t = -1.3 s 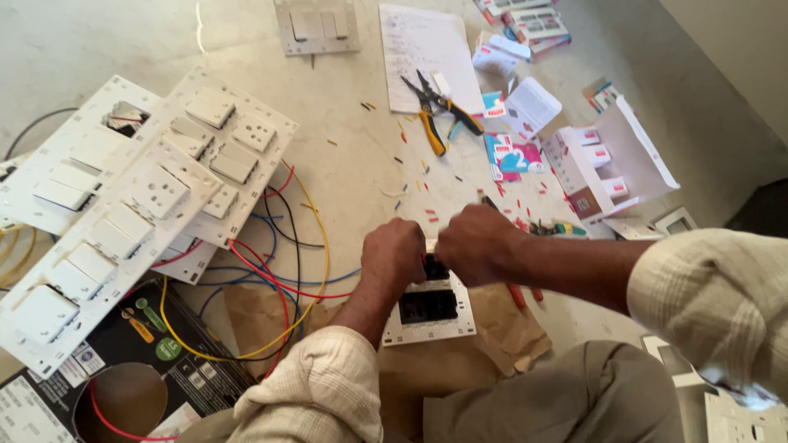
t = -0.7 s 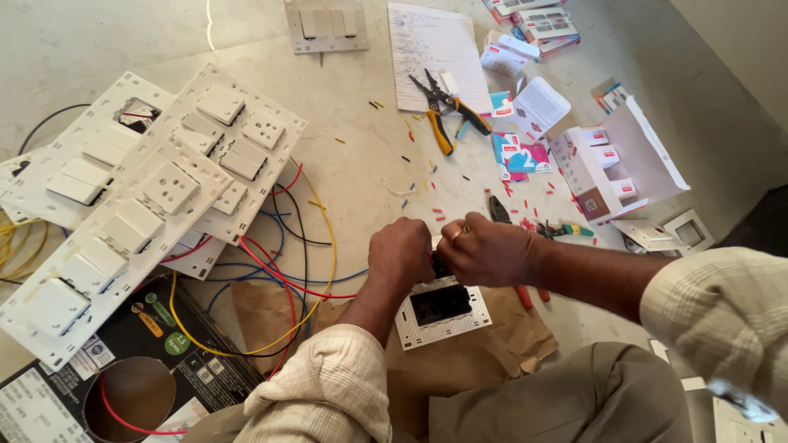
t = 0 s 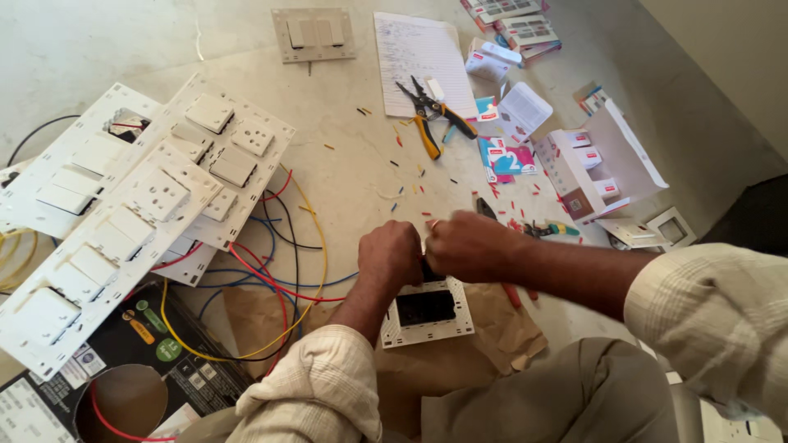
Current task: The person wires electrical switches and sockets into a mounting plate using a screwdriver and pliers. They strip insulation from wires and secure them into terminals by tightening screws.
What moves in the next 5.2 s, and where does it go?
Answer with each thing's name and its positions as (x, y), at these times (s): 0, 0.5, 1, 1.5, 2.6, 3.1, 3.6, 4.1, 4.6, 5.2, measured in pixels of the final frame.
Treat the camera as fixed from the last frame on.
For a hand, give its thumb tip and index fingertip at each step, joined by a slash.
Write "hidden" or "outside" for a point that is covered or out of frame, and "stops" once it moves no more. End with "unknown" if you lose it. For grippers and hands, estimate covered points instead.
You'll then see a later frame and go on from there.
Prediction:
white mounting plate with black switch backs: (425, 299) (428, 301) (411, 276) stops
red-handled pliers: (491, 217) (491, 217) (491, 217) (491, 217) (508, 257) (486, 245) (475, 248) (480, 245) (516, 227) (488, 223)
yellow-handled screwdriver: hidden hidden (469, 242) hidden (524, 270) stops
short red wire: hidden hidden (406, 260) (403, 242) (432, 218) (429, 215) (432, 213) (432, 213) (439, 211) (447, 212)
left hand: (411, 277)/(410, 258) (412, 279)/(406, 260) (401, 271)/(414, 248) (406, 228)/(388, 241) (438, 244)/(434, 243) (429, 241)/(429, 242) (432, 235)/(429, 242) (430, 234)/(427, 240) (430, 213)/(427, 213) (445, 214)/(446, 224)
right hand: (451, 256)/(456, 253) (450, 268)/(456, 266) (469, 247)/(482, 245) (435, 283)/(437, 247) (490, 274)/(483, 288) (479, 290)/(467, 289) (470, 290)/(478, 292) (459, 285)/(468, 295) (498, 262)/(476, 254) (478, 257)/(472, 249)

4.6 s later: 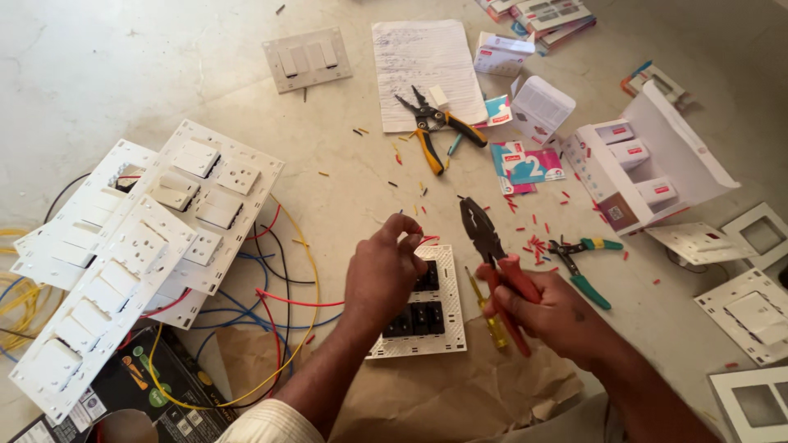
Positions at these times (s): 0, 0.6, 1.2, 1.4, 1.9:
red-handled pliers: (497, 262) (463, 260) (469, 260) (474, 261) (490, 244)
left hand: (414, 243)/(414, 242) (427, 244)/(432, 255) (464, 268)/(429, 258) (468, 265)/(435, 265) (421, 236)/(406, 231)
right hand: (496, 294)/(478, 282) (475, 288)/(471, 277) (475, 293)/(477, 297) (481, 295)/(481, 302) (477, 265)/(467, 280)

